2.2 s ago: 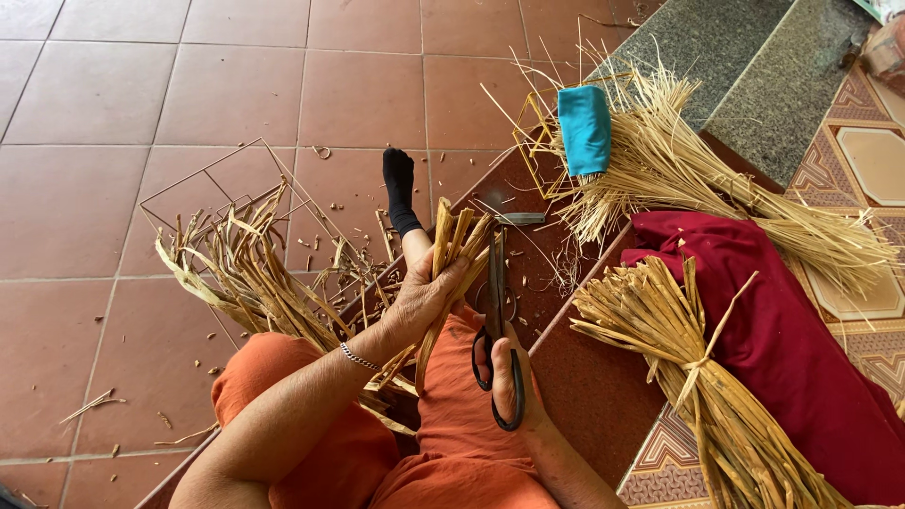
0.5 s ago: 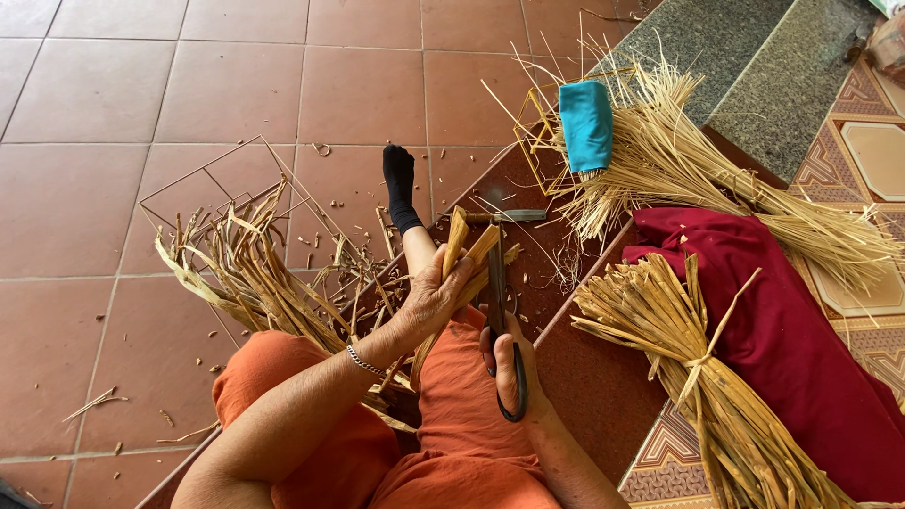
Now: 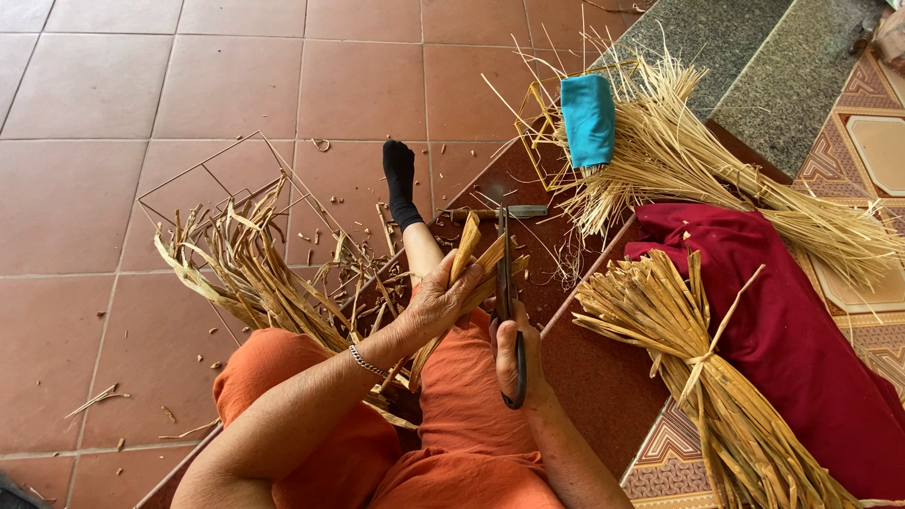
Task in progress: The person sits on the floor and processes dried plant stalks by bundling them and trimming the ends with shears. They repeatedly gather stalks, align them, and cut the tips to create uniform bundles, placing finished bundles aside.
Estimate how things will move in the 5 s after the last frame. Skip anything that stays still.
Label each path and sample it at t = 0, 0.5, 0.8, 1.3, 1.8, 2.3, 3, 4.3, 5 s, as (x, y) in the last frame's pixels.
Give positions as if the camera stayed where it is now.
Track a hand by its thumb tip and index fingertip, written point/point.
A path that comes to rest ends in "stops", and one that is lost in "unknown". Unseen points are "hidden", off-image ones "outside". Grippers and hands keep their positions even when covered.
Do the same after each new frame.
large black-handled shears: (508, 308) (510, 309) (576, 283) (509, 319) (511, 313) (513, 310) (565, 324) (563, 418) (554, 462)
small bundle of straight dried stalks: (452, 294) (454, 293) (453, 296) (455, 295) (457, 297) (460, 299) (443, 288) (290, 216) (304, 336)
left hand: (475, 267)/(481, 264) (478, 263)/(486, 261) (477, 275)/(482, 275) (477, 262)/(487, 263) (484, 270)/(499, 271) (486, 275)/(492, 281) (476, 288)/(481, 262) (291, 200)/(311, 191) (174, 267)/(199, 300)
right hand: (510, 321)/(491, 304) (516, 329)/(488, 322) (597, 301)/(542, 284) (516, 338)/(496, 312) (509, 325)/(500, 317) (514, 325)/(503, 315) (551, 324)/(555, 322) (560, 443)/(568, 418) (388, 398)/(396, 376)

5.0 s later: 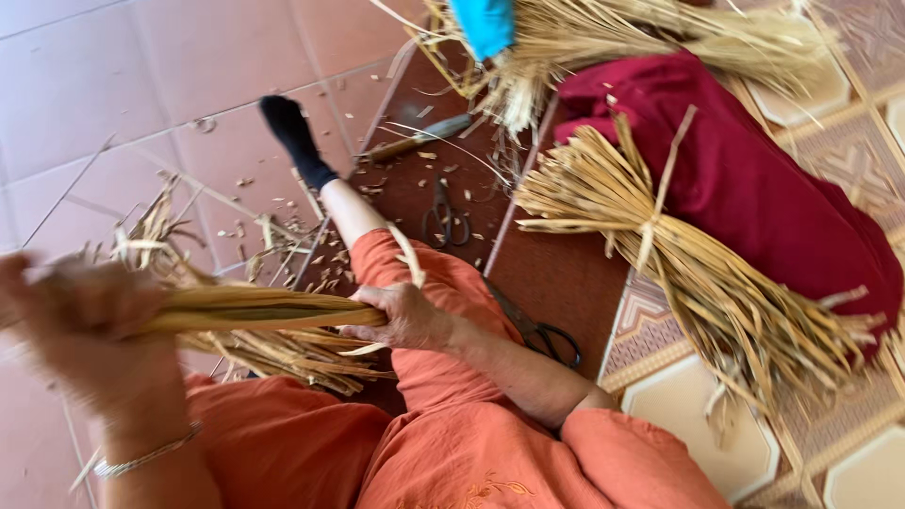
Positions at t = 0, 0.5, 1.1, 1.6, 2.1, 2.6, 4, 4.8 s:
small bundle of straight dried stalks: (233, 308) (829, 265) (792, 274) (582, 217) stops
bunch of dried stalks with curled ends: hidden hidden hidden hidden hidden (233, 272) (245, 284) (249, 206)
left hand: (9, 283)/(65, 309) (437, 245)/(443, 247) (568, 251)/(563, 259) (542, 242)/(520, 232) (367, 186)/(366, 181) (215, 258)/(207, 267) (255, 272)/(246, 264) (257, 214)/(253, 201)
right hand: (347, 336)/(349, 313) (704, 336)/(700, 321) (609, 328)/(623, 295) (586, 260)/(586, 237) (510, 229)/(512, 209) (349, 278)/(341, 274) (304, 310)/(292, 279) (372, 199)/(360, 188)

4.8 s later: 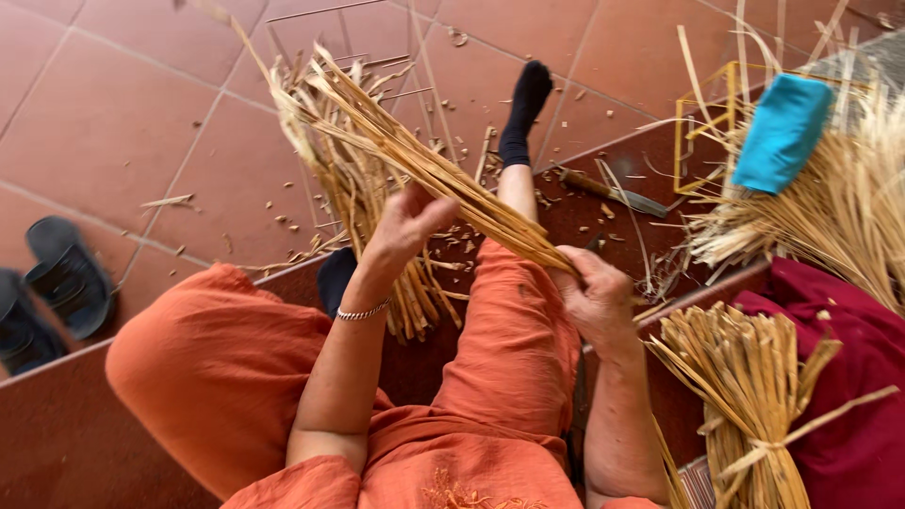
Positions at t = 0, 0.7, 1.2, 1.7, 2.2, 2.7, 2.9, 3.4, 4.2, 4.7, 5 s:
bunch of dried stalks with curled ends: (452, 187) (589, 293) (600, 288) (604, 292) (624, 308) (585, 328) (578, 329) (573, 335) (566, 332) (585, 332) (595, 326)
left hand: (452, 197)/(453, 179) (592, 310)/(592, 308) (599, 302)/(601, 295) (588, 309)/(595, 297) (585, 325)/(591, 312) (588, 299)/(593, 307) (591, 308)/(589, 313) (566, 247)/(570, 225) (598, 248)/(597, 241) (623, 320)/(614, 315) (590, 277)/(579, 279)
right hand: (549, 268)/(548, 249) (703, 356)/(752, 353) (625, 301)/(620, 298) (655, 301)/(641, 291) (725, 305)/(702, 290) (637, 304)/(636, 303) (627, 308)/(623, 304) (639, 311)/(621, 312) (626, 308)/(614, 299) (649, 311)/(640, 305) (666, 299)/(649, 299)

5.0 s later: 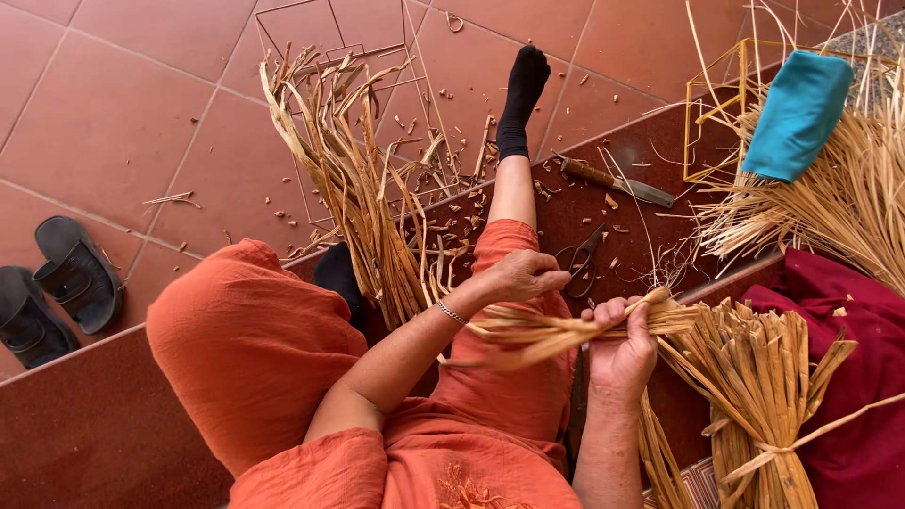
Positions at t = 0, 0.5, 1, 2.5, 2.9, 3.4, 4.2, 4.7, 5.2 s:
bunch of dried stalks with curled ends: (573, 331) (511, 321) (502, 279) (501, 288) (511, 295) (545, 311) (639, 403) (556, 376) (547, 336)
left hand: (570, 277)/(561, 279) (442, 161)/(438, 159) (411, 120)/(406, 108) (453, 247)/(463, 238) (459, 253)/(468, 245) (456, 219)/(462, 200) (379, 139)/(398, 129) (381, 174)/(426, 178) (446, 247)/(462, 272)
right hand: (649, 302)/(630, 301) (561, 265)/(548, 270) (542, 231)/(530, 234) (565, 215)/(561, 209) (581, 235)/(574, 223) (641, 260)/(629, 260) (789, 368)/(761, 376) (637, 305)/(634, 322) (645, 293)/(628, 275)

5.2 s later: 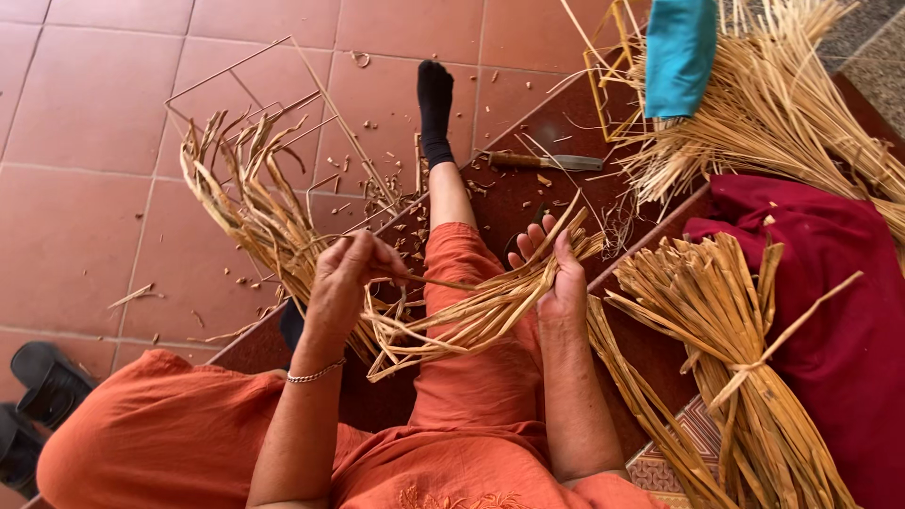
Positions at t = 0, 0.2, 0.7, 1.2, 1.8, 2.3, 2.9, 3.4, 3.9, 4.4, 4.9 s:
large black-handled shears: (551, 405) (551, 405) (551, 405) (551, 405) (551, 405) (551, 405) (551, 405) (551, 405) (561, 422) (557, 411) (579, 414)
bunch of dried stalks with curled ends: (495, 300) (508, 301) (497, 306) (489, 313) (489, 311) (485, 311) (485, 314) (468, 328) (483, 320) (479, 308) (480, 301)
left hand: (360, 237)/(383, 256) (351, 230)/(356, 218) (492, 325)/(489, 265) (495, 296)/(491, 289) (519, 301)/(518, 290) (518, 302)/(527, 300) (519, 311)/(526, 302) (498, 308)/(504, 300) (507, 289)/(516, 300) (514, 292)/(517, 277) (513, 286)/(513, 283)
right hand: (568, 234)/(549, 222) (579, 237)/(567, 228) (514, 266)/(505, 257) (516, 269)/(498, 251) (526, 265)/(509, 248) (528, 275)/(516, 231) (602, 265)/(548, 231) (576, 378)/(575, 374) (556, 450)/(576, 413) (560, 442)/(580, 420) (567, 413)/(589, 392)

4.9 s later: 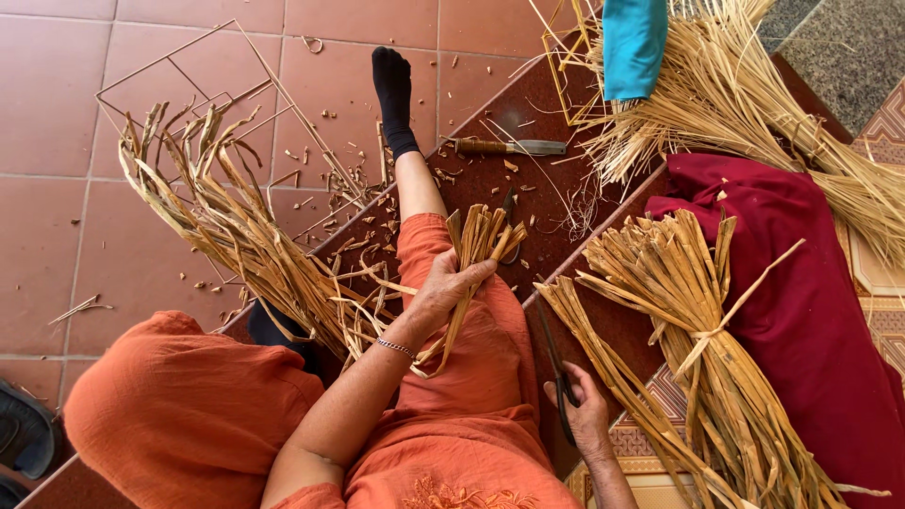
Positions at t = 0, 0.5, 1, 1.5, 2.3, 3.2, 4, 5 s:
large black-handled shears: (560, 379) (527, 336) (515, 290) (521, 269) (513, 267) (494, 272) (501, 275) (562, 365)
left hand: (490, 263)/(490, 261) (489, 249)/(491, 243) (491, 253)/(499, 248) (495, 256)/(498, 251) (487, 247)/(495, 256) (475, 241)/(481, 230) (490, 253)/(495, 254) (491, 264)/(491, 241)
right hand: (546, 382)/(566, 362) (527, 356)/(538, 321) (531, 327)/(534, 291) (534, 325)/(533, 277) (531, 321)/(513, 293) (524, 321)/(504, 283) (523, 324)/(502, 291) (533, 365)/(554, 343)

